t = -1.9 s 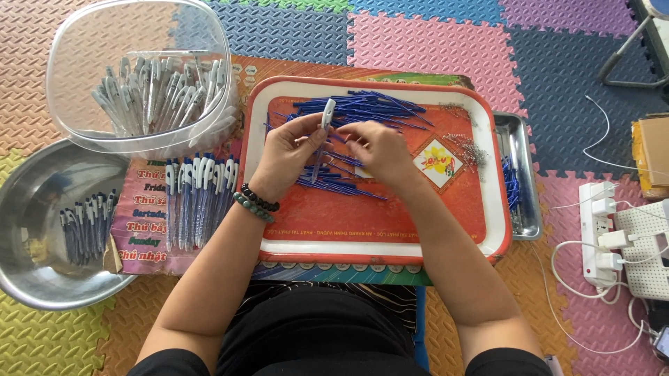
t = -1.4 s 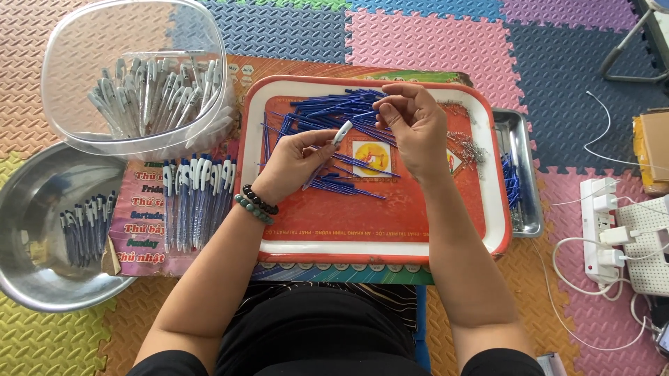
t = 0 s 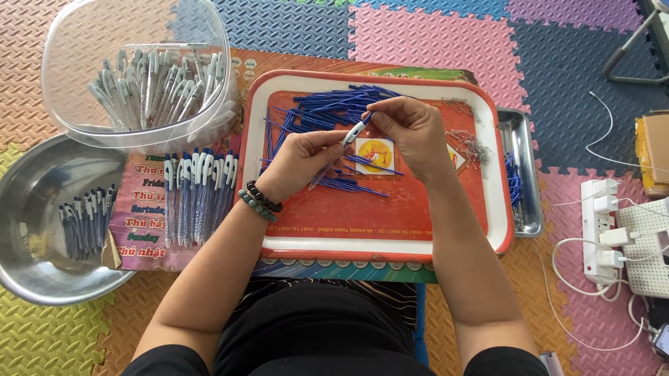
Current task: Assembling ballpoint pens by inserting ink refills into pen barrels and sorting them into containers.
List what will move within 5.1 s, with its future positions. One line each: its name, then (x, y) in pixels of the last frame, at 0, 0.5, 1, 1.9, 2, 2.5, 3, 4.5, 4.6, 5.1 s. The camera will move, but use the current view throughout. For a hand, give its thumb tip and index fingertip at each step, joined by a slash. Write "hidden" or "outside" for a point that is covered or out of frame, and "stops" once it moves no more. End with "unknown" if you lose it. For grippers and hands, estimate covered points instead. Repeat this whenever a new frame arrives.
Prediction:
red tray with white rim: (375, 166) (375, 166) (375, 166) (371, 172) (375, 174) (380, 174) (374, 173) (472, 149) stops
bunch of assembled blue pens: (198, 196) (198, 196) (198, 196) (185, 191) (186, 191) (181, 189) (145, 204) (175, 110) (185, 113) (176, 182)
blue ink refill: (348, 141) (339, 147) (338, 151) hidden hidden hidden hidden hidden hidden hidden
left hand: (340, 148)/(348, 132) (338, 147)/(346, 131) (340, 149)/(347, 133) (228, 187)/(167, 154) (231, 189)/(167, 154) (230, 205)/(163, 153) (188, 217)/(171, 183) (213, 147)/(188, 113) (215, 153)/(199, 116) (241, 151)/(182, 125)
right hand: (375, 114)/(370, 107) (368, 120)/(365, 116) (367, 123)/(365, 116) (319, 257)/(329, 256) (327, 258)/(339, 258) (339, 268)/(345, 263) (353, 269)/(353, 256) (490, 284)/(489, 267) (489, 286)/(490, 269) (487, 276)/(485, 257)

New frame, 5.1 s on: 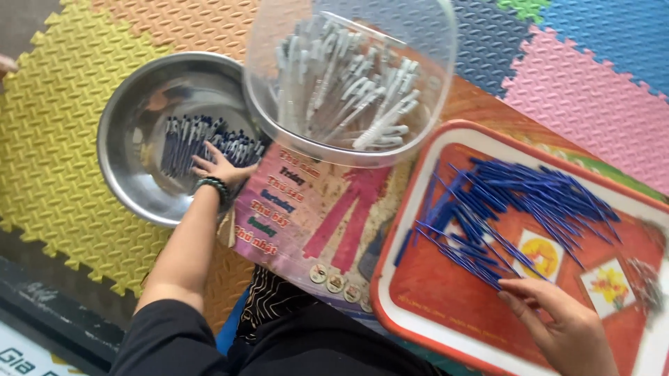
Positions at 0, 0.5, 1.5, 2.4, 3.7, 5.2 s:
left hand: (258, 168)/(203, 141) (221, 53)/(216, 25) (233, 122)/(229, 118) (378, 143)/(382, 124) (378, 158)/(387, 145) (398, 169)/(388, 145)
right hand: (508, 308)/(506, 287) (388, 325)/(386, 290) (406, 208)/(400, 206) (483, 153)/(480, 142) (427, 140)/(430, 148) (403, 151)/(404, 159)

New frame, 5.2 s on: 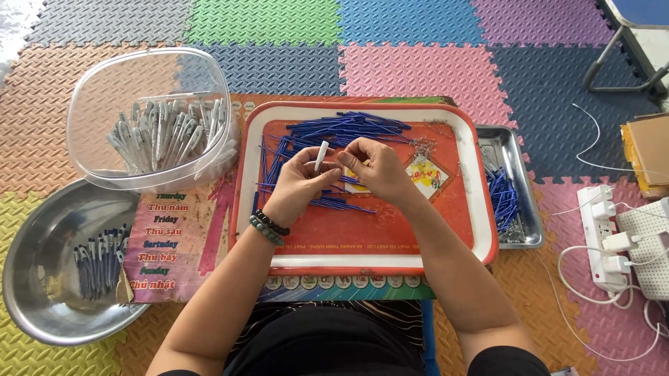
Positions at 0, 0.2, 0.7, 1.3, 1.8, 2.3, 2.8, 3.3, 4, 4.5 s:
clear pen barrel with white clip: (316, 171) (314, 171) (311, 171) (311, 171) (307, 170) (310, 171) (332, 176) (326, 177) (299, 168) (309, 176)
blue ink refill: hidden hidden hidden hidden hidden hidden hidden hidden (350, 196) (359, 140)
left hand: (339, 173)/(330, 152) (340, 170)/(330, 153) (340, 169)/(329, 152) (334, 172)/(325, 156) (332, 173)/(322, 155) (340, 172)/(326, 152) (331, 166)/(342, 157) (328, 163)/(340, 154) (299, 150)/(307, 136) (312, 161)/(321, 152)
right hand: (339, 155)/(344, 163) (337, 153)/(343, 163) (343, 148)/(343, 168) (338, 170)/(337, 150) (340, 164)/(339, 145) (339, 162)/(339, 161) (356, 141)/(355, 136) (348, 149)/(343, 148) (378, 196)/(381, 195) (381, 131)/(381, 134)

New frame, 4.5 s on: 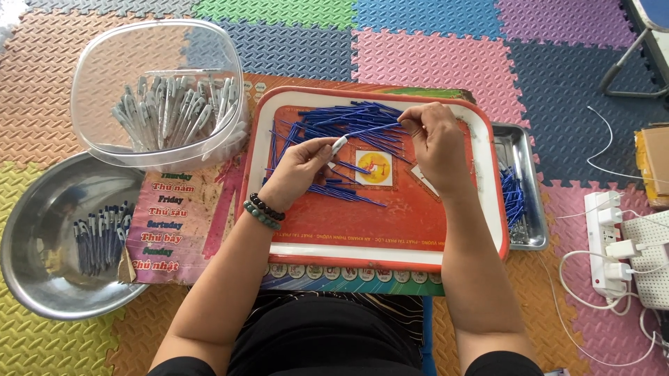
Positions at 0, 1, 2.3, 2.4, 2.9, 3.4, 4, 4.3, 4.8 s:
clear pen barrel with white clip: (323, 162) (334, 183) (331, 174) (331, 173) (336, 185) stops
blue ink refill: (378, 127) (365, 143) (354, 144) (352, 147) (353, 161) (351, 164) (343, 174) (339, 179) (336, 184)
left hand: (327, 146)/(337, 138) (341, 165)/(351, 155) (338, 159)/(347, 141) (338, 160)/(347, 143) (342, 167)/(354, 150) (343, 169)/(355, 153) stops
right hand: (402, 119)/(401, 122) (383, 121)/(392, 110) (374, 134)/(376, 132) (373, 136)/(375, 134) (374, 133)/(374, 123) (375, 134)/(372, 120) (369, 134)/(368, 132) (362, 142)/(361, 141) (359, 146)/(357, 146)

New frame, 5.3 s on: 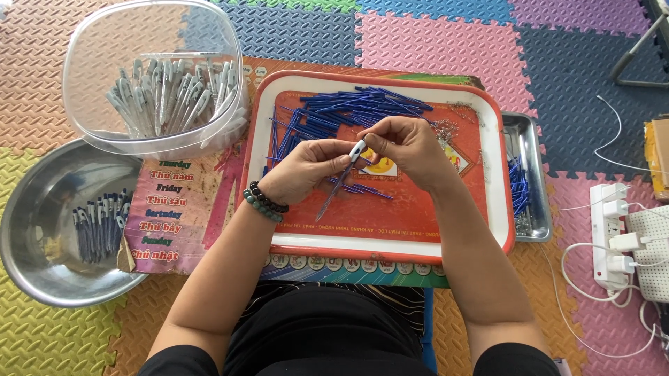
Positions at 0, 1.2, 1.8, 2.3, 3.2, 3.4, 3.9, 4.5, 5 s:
clear pen barrel with white clip: (341, 179) (233, 206) (225, 206) stops
clear pen barrel with white clip: hidden hidden hidden hidden (355, 158) (353, 157) (335, 144) (325, 143) (344, 160)
blue ink refill: hidden hidden hidden hidden hidden hidden hidden (349, 168) (404, 95)
left hand: (345, 159)/(357, 147) (244, 196)/(230, 178) (215, 131)/(212, 112) (202, 124)/(203, 115) (361, 166)/(363, 136) (360, 165)/(361, 137) (342, 148)/(339, 123) (334, 144)/(327, 119) (348, 166)/(350, 142)
right hand: (368, 140)/(364, 139) (360, 136)/(361, 132) (372, 143)/(375, 139) (370, 139)/(368, 138) (383, 118)/(391, 111) (382, 122)/(388, 115) (365, 132)/(365, 132) (362, 172)/(363, 163) (387, 110)/(391, 102)

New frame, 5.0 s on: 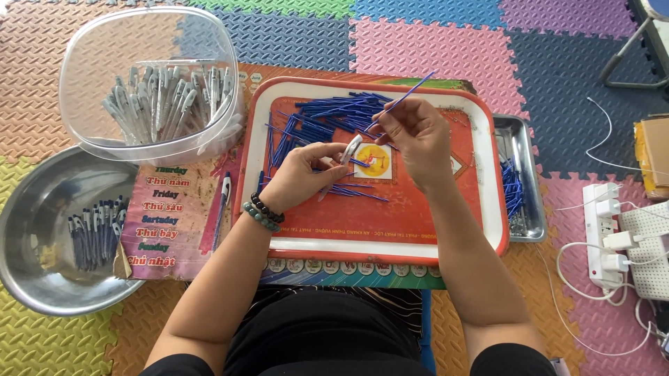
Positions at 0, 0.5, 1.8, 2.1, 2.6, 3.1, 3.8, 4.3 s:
blue ink refill: (400, 100) (376, 113) (365, 139) (368, 135) (363, 143) (354, 151) (344, 155) (334, 157)
left hand: (345, 171)/(347, 147) (345, 172)/(348, 147) (345, 163)/(348, 145) (346, 169)/(350, 149) (349, 172)/(353, 151) (345, 169)/(349, 148) (342, 161)/(346, 144) (339, 159)/(345, 143)
right hand: (383, 115)/(388, 107) (378, 119)/(383, 89) (375, 127)/(383, 113) (389, 114)/(402, 100) (383, 120)/(389, 103) (383, 121)/(382, 110) (373, 127)/(368, 123) (366, 133)/(363, 135)

